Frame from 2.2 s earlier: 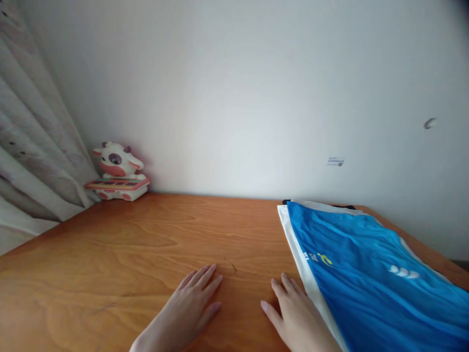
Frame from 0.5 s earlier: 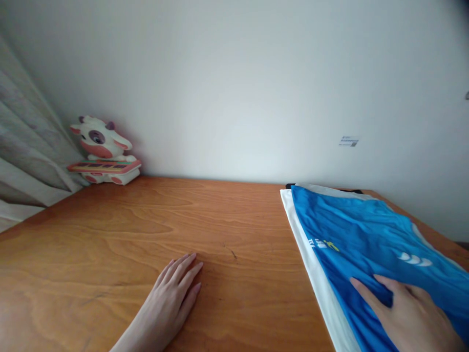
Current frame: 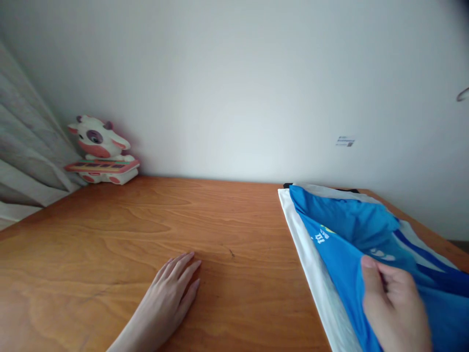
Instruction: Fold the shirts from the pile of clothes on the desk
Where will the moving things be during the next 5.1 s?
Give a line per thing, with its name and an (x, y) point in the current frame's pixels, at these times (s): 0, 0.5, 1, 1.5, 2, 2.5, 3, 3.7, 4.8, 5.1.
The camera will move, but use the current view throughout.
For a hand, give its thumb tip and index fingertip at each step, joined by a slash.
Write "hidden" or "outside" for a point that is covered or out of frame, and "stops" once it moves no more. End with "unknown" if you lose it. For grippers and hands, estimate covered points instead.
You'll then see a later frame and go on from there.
blue printed shirt: (311, 262) (207, 276) (210, 302) (26, 317) (76, 202) stops
gray shirt: (337, 195) (337, 195) (337, 195) (337, 195) (377, 262) (406, 291) (294, 294) (70, 241) (112, 228) (112, 228)
white shirt: (311, 272) (311, 272) (311, 272) (311, 272) (311, 272) (311, 272) (311, 272) (311, 272) (430, 294) (429, 301)
left hand: (195, 280)/(200, 262) (197, 332)/(215, 270) (209, 327)/(233, 305) (117, 258)/(133, 244) (172, 270)/(181, 255) (201, 292)/(205, 255) (252, 348)/(261, 329) (149, 222)/(144, 207) (258, 260)/(266, 248) (266, 284)/(270, 243)

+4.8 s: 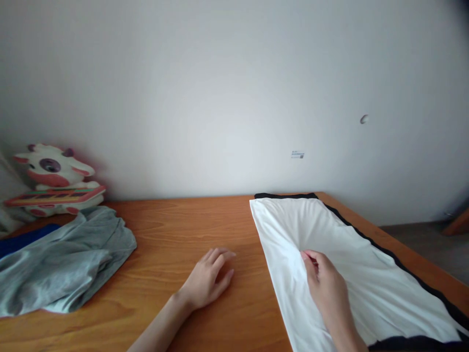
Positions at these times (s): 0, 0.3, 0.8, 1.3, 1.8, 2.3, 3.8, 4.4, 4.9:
white shirt: (337, 269) (325, 272) (307, 272) (238, 248) (224, 255) (221, 246) (237, 292) (263, 276) (171, 280)
left hand: (228, 271)/(235, 258) (237, 294)/(238, 252) (237, 296)/(245, 287) (186, 238)/(186, 231) (226, 276)/(209, 233) (211, 256)/(209, 250) unknown
right hand: (306, 255)/(304, 255) (261, 273)/(256, 276) (224, 311)/(222, 315) (267, 280)/(270, 258) (268, 288)/(265, 278) (252, 301)/(254, 263) (236, 301)/(246, 260) (258, 290)/(265, 263) unknown

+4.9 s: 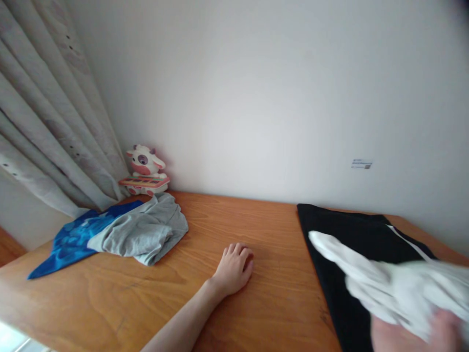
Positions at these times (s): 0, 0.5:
white shirt: (221, 266) (144, 242)

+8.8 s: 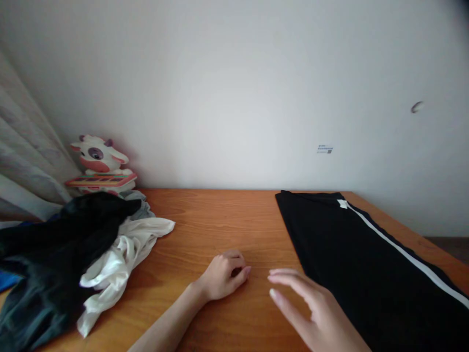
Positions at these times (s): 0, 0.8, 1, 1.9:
black shirt with white stripes: (366, 266) (366, 266) (370, 265) (347, 267)
left hand: (250, 269)/(246, 280) (249, 270)/(245, 280) (249, 270)/(244, 281) (262, 287)/(258, 277)
right hand: (276, 292)/(270, 281) (332, 271)/(341, 281) (337, 271)/(341, 283) (272, 275)/(270, 278)

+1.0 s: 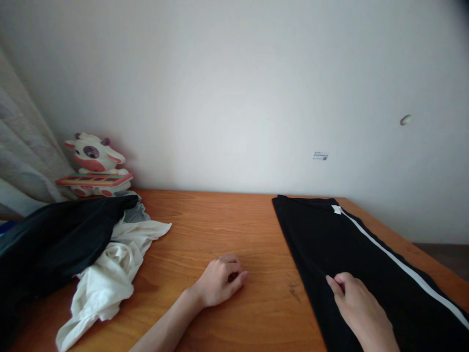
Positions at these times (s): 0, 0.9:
black shirt with white stripes: (363, 269) (344, 269)
left hand: (245, 274)/(239, 285) (258, 291)/(254, 282)
right hand: (331, 275)/(335, 287) (269, 279)/(266, 282)

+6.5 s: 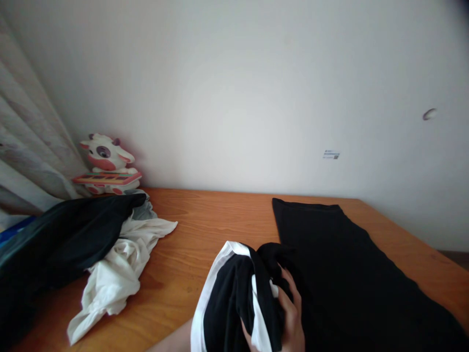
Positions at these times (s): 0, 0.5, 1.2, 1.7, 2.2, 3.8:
black shirt with white stripes: (242, 298) (363, 286) (212, 248) (131, 228) stops
plain black shirt: (352, 274) (352, 274) (352, 274) (352, 274) (356, 279) (246, 298)
right hand: (249, 305)/(269, 283) (327, 302)/(316, 302) unknown

